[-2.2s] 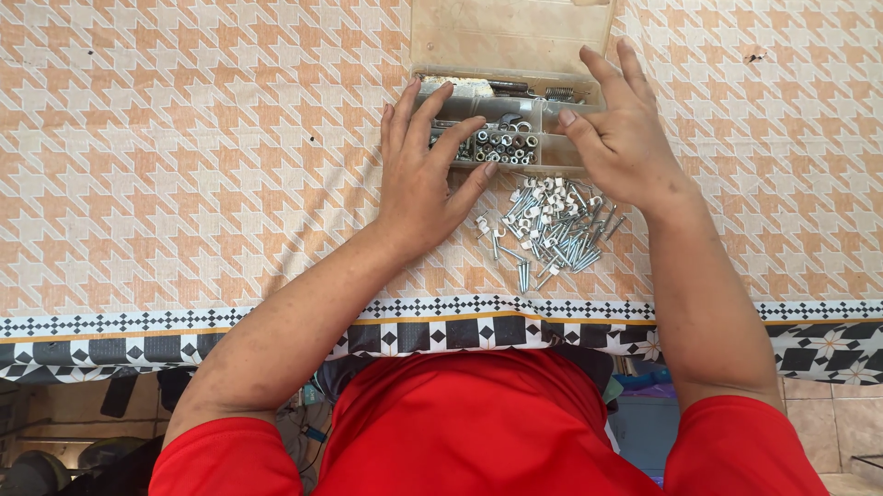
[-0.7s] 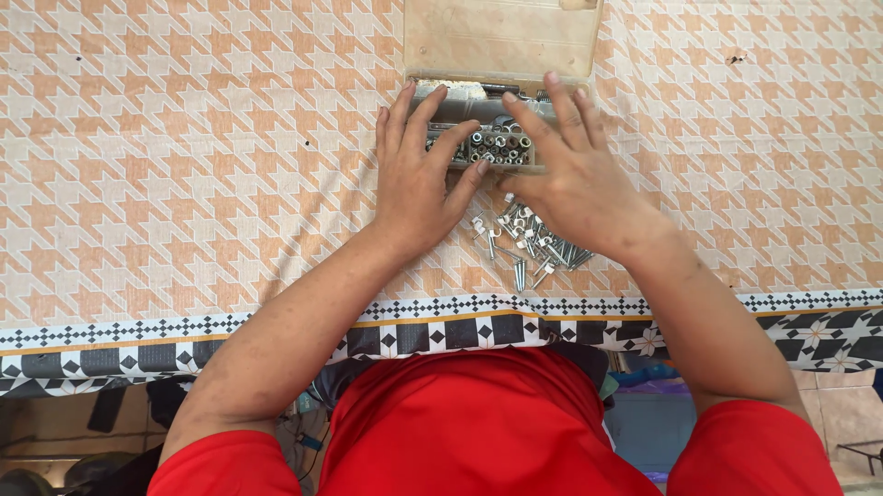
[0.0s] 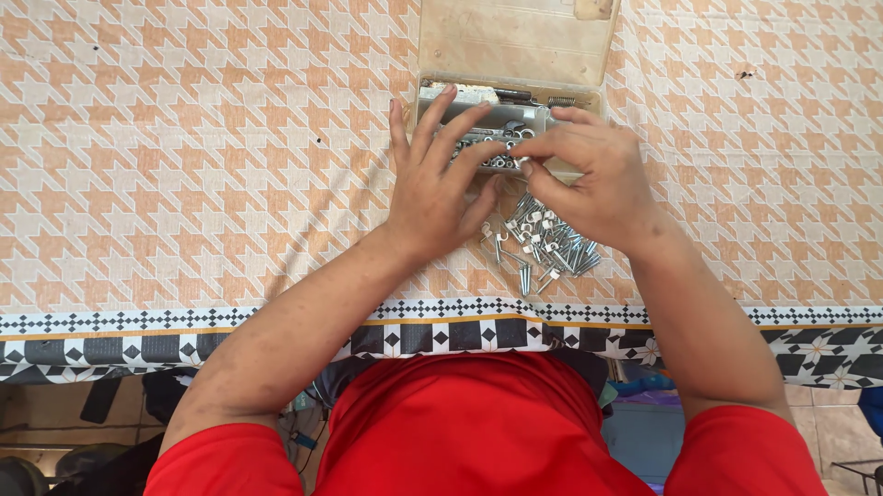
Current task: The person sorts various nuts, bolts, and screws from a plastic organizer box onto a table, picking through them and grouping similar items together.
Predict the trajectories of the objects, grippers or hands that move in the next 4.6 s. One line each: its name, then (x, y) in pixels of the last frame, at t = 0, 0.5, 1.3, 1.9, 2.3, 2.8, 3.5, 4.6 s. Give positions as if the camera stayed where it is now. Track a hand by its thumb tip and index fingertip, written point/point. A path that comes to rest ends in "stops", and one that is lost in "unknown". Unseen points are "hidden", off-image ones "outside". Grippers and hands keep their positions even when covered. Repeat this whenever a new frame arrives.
white cable clip with nail: (520, 163) (514, 155) (509, 171) (507, 169) stops
left hand: (498, 181)/(500, 148) (499, 174)/(507, 137) (503, 180)/(509, 161) (502, 179)/(506, 160) (502, 180)/(506, 160) (500, 177)/(504, 159) (498, 179)/(501, 164) (503, 180)/(496, 170)
right hand: (530, 162)/(518, 152) (523, 160)/(530, 136) (523, 166)/(531, 137) (523, 166)/(528, 122) (524, 166)/(530, 121) (521, 169)/(519, 154) (516, 168)/(516, 158) (516, 169)/(519, 166)

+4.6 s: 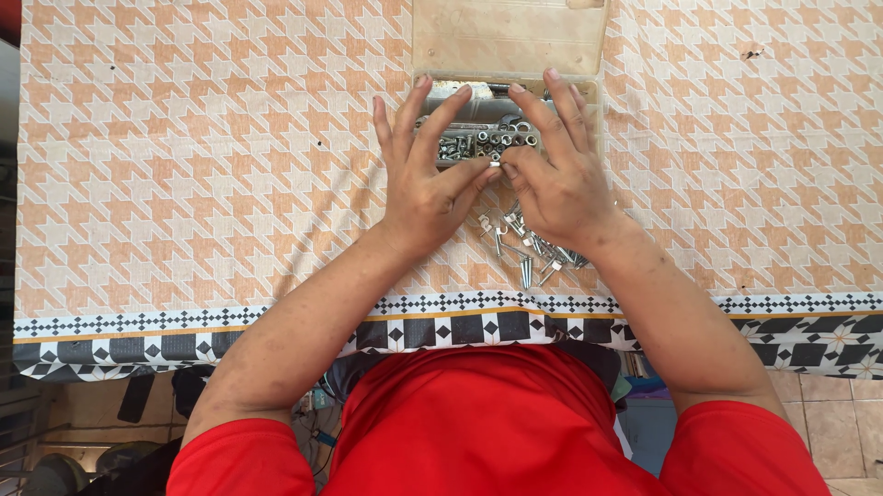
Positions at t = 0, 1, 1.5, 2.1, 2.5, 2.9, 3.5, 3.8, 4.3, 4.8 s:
left hand: (496, 175)/(488, 165) (492, 172)/(491, 155) (498, 177)/(498, 146) (500, 180)/(490, 165) (501, 184)/(493, 162) (497, 181)/(493, 162) (492, 173)/(485, 161) (493, 176)/(494, 162) (494, 175)/(493, 173) (493, 177)/(496, 169)
right hand: (509, 163)/(512, 160) (508, 162)/(508, 157) (508, 157)/(513, 155) (507, 159)/(512, 161) (507, 159)/(511, 161) (506, 159)/(511, 159) (505, 168)/(495, 153) (503, 169)/(500, 156) (508, 169)/(514, 165) (509, 171)/(515, 163)

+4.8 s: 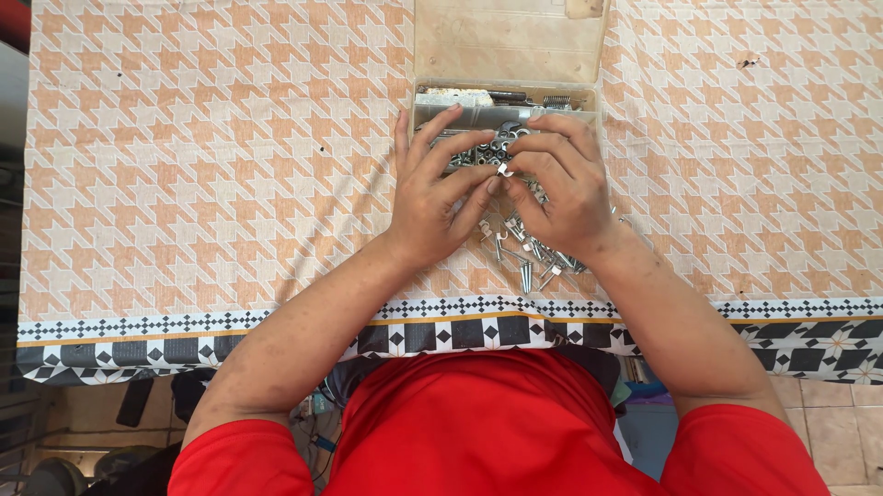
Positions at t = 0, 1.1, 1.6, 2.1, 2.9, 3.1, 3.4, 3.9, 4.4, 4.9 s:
white cable clip with nail: (504, 169) (504, 168) (501, 179) hidden hidden hidden (497, 173) (501, 174) (552, 126) (552, 131)
left hand: (493, 181)/(496, 174) (497, 187)/(499, 164) (490, 185)/(490, 174) (487, 189)/(490, 175) (495, 194)/(495, 178) (493, 187)/(497, 172) (489, 178)/(494, 154) (490, 176)/(499, 154) (471, 154)/(472, 122) (470, 156)/(469, 123)
right hand: (509, 176)/(515, 168) (505, 172)/(512, 155) (509, 186)/(505, 169) (508, 184)/(505, 169) (510, 182)/(508, 175) (511, 178)/(511, 170) (509, 178)/(512, 165) (514, 167)/(513, 155) (564, 127)/(564, 119) (569, 130)/(568, 120)

